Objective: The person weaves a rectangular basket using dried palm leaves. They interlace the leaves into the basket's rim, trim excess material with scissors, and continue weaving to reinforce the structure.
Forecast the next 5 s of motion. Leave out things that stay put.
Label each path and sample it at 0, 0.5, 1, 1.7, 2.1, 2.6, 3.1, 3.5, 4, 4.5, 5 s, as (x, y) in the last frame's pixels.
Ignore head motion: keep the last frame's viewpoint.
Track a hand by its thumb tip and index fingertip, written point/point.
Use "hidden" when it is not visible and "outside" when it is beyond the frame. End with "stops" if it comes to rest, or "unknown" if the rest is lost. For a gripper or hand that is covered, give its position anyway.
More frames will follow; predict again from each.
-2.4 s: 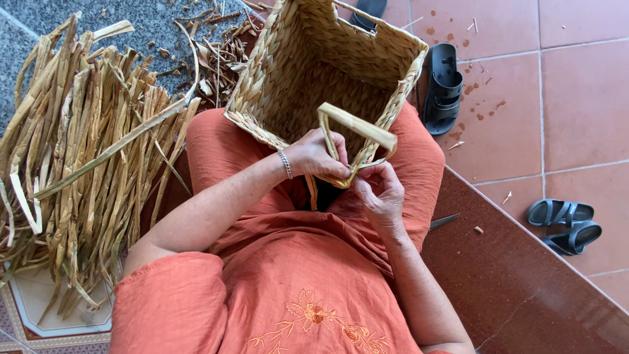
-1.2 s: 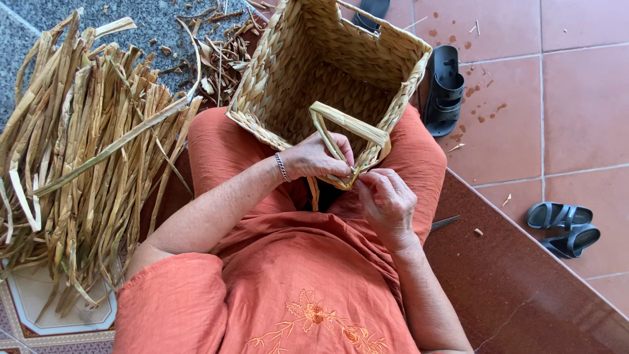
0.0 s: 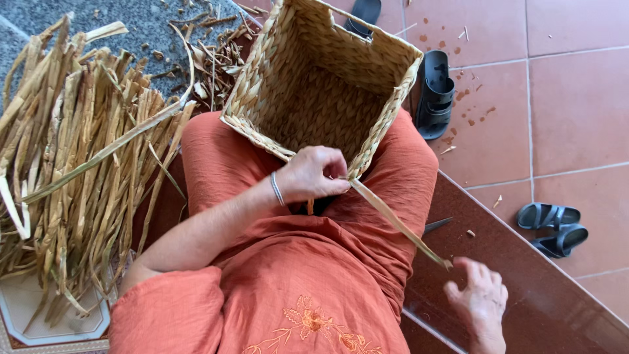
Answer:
long dried palm leaf strip: (398, 223) (398, 221) (371, 223) (287, 130) (276, 119) (309, 103) (337, 143) (350, 141) (352, 134) (341, 147) (360, 195)
left hand: (346, 185)/(341, 171) (349, 179)/(339, 183) (351, 191)/(344, 173) (235, 83)/(250, 86) (235, 75)/(195, 30) (303, 111)/(310, 126) (340, 162)/(343, 154) (342, 174)/(343, 168) (342, 175)/(343, 166) (340, 178)/(347, 168) (340, 170)/(341, 162)
right hand: (451, 285)/(459, 264) (359, 192)/(374, 204) (375, 221)/(368, 229) (360, 178)/(355, 147) (353, 181)/(375, 142) (354, 178)/(379, 144) (350, 178)/(372, 152) (352, 179)/(365, 170) (354, 179)/(359, 172) (353, 188)/(355, 181) (406, 239)/(404, 241)

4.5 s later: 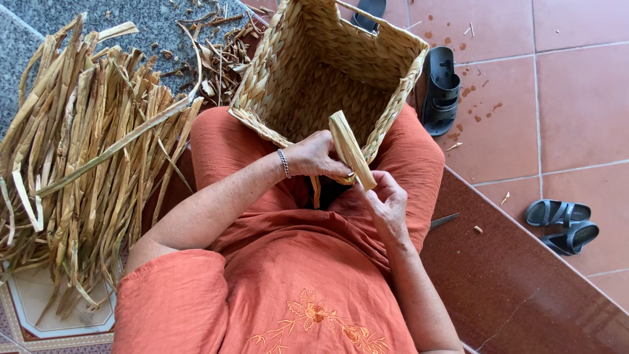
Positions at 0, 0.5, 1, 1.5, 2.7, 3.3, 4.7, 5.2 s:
rectangular woven basket: (329, 81) (329, 79) (330, 79) (331, 71) (340, 75) (322, 97) (319, 99) (318, 101)
long dried palm leaf strip: (348, 144) (366, 192) (393, 232) (394, 238) (291, 118) (324, 102) (341, 60) (382, 56)
left hand: (346, 174)/(353, 165) (346, 166)/(348, 158) (352, 188)/(347, 169) (353, 178)/(347, 166) (308, 131)/(306, 132) (329, 101)/(343, 105) (276, 28)/(271, 11) (400, 107)/(399, 100)
right hand: (360, 185)/(361, 178) (412, 237)/(410, 239) (431, 247)/(441, 231) (358, 188)/(359, 201) (376, 163)/(391, 135) (404, 135)/(425, 99) (418, 116)/(415, 103) (414, 119)/(419, 103)

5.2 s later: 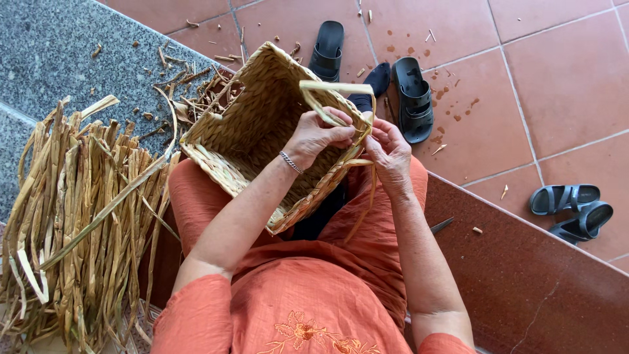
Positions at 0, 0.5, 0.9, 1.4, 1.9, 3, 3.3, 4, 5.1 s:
rectangular woven basket: (275, 137) (273, 136) (272, 135) (268, 134) (278, 133) (275, 156) (279, 155) (284, 162) (280, 160)
long dried palm leaf strip: (324, 87) (340, 74) (334, 86) (386, 163) (396, 171) (369, 163) (395, 177) (294, 76) (299, 88)
left hand: (350, 128)/(349, 122) (360, 132)/(354, 124) (357, 134)/(357, 129) (354, 136)/(356, 122) (367, 153)/(361, 140) (338, 144)/(337, 137) (348, 146)/(347, 109) (274, 47)/(278, 37) (327, 125)/(335, 110)
right hand: (368, 136)/(371, 120) (364, 139)/(372, 135) (360, 146)/(366, 136) (437, 199)/(435, 199) (409, 180)/(416, 161) (358, 158)/(370, 174) (404, 166)/(389, 178) (350, 143)/(353, 119) (347, 142)/(362, 137)

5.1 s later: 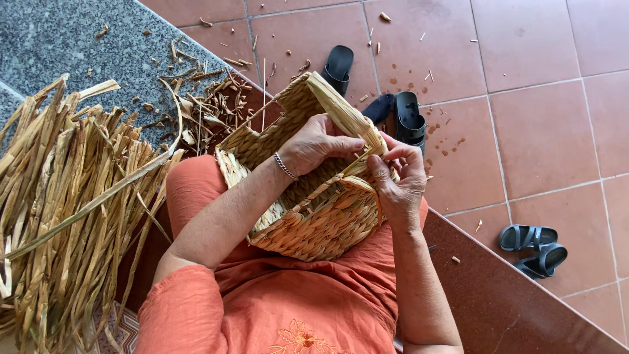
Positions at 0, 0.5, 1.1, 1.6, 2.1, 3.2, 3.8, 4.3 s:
long dried palm leaf strip: (336, 103) (354, 96) (388, 183) (391, 219) (361, 240) (319, 115) (330, 110) (347, 106)
left hand: (358, 141)/(364, 128) (367, 145)/(369, 130) (363, 156)/(363, 116) (365, 146)/(370, 133) (371, 154)/(368, 141) (294, 110)/(286, 87) (344, 148)/(345, 140) (355, 154)/(356, 140)
right hand: (373, 159)/(387, 155) (366, 160)/(378, 149) (428, 236)/(432, 239) (419, 304)/(431, 305) (436, 324)/(422, 321) (365, 163)/(379, 126) (363, 163)/(383, 150) (358, 169)/(366, 158)

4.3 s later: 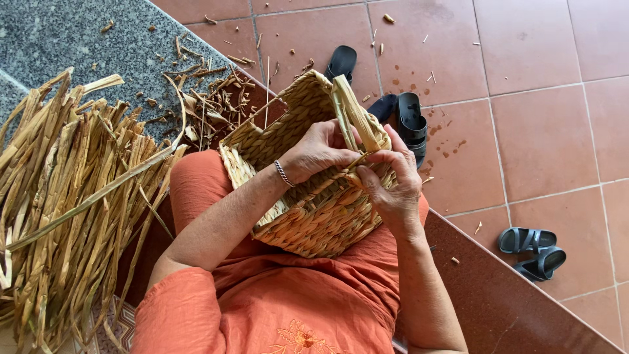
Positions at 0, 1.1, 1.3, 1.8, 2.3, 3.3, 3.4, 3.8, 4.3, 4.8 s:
long dried palm leaf strip: (351, 106) (375, 214) (379, 217) (372, 222) (356, 213) (346, 207) (357, 205) (302, 113) (319, 124) (324, 121)
left hand: (358, 154)/(358, 140) (358, 155)/(366, 144) (365, 162)/(367, 137) (362, 163)/(361, 158) (365, 171)/(371, 158) (358, 181)/(364, 165) (359, 176)/(365, 162) (354, 145)/(357, 146) (311, 110)/(285, 70) (307, 102)/(312, 112)
right hand: (360, 169)/(369, 158) (399, 279)/(396, 271) (389, 222)/(376, 224) (373, 237)/(375, 256) (355, 224)/(354, 238) (365, 157)/(373, 134) (364, 158)/(373, 136) (367, 157)/(374, 138) (362, 167)/(374, 137) (362, 169)/(378, 129)

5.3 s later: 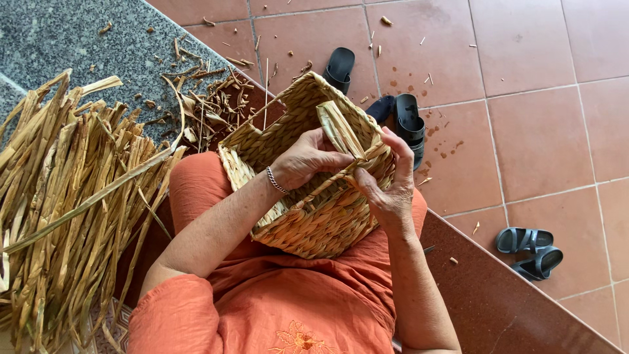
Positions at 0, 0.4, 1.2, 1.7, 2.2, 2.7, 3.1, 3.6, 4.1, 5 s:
long dried palm leaf strip: (337, 126) (340, 123) (372, 218) (369, 223) (365, 231) (367, 227) (323, 218) (306, 129) (310, 133) (335, 136)
left hand: (348, 156)/(353, 140) (349, 155)/(357, 142) (349, 156)/(357, 147) (356, 170)/(358, 147) (353, 180)/(355, 159) (355, 170)/(360, 152) (356, 175)/(359, 148) (319, 134)/(303, 111) (295, 127)/(296, 112) (348, 163)/(351, 148)
right hand: (359, 171)/(382, 138) (356, 172)/(366, 163) (395, 281)/(397, 280) (367, 217)/(364, 229) (361, 225)/(367, 241) (363, 225)/(370, 242) (340, 217)/(345, 226) (359, 159)/(366, 148) (357, 165)/(366, 147) (355, 173)/(367, 167)

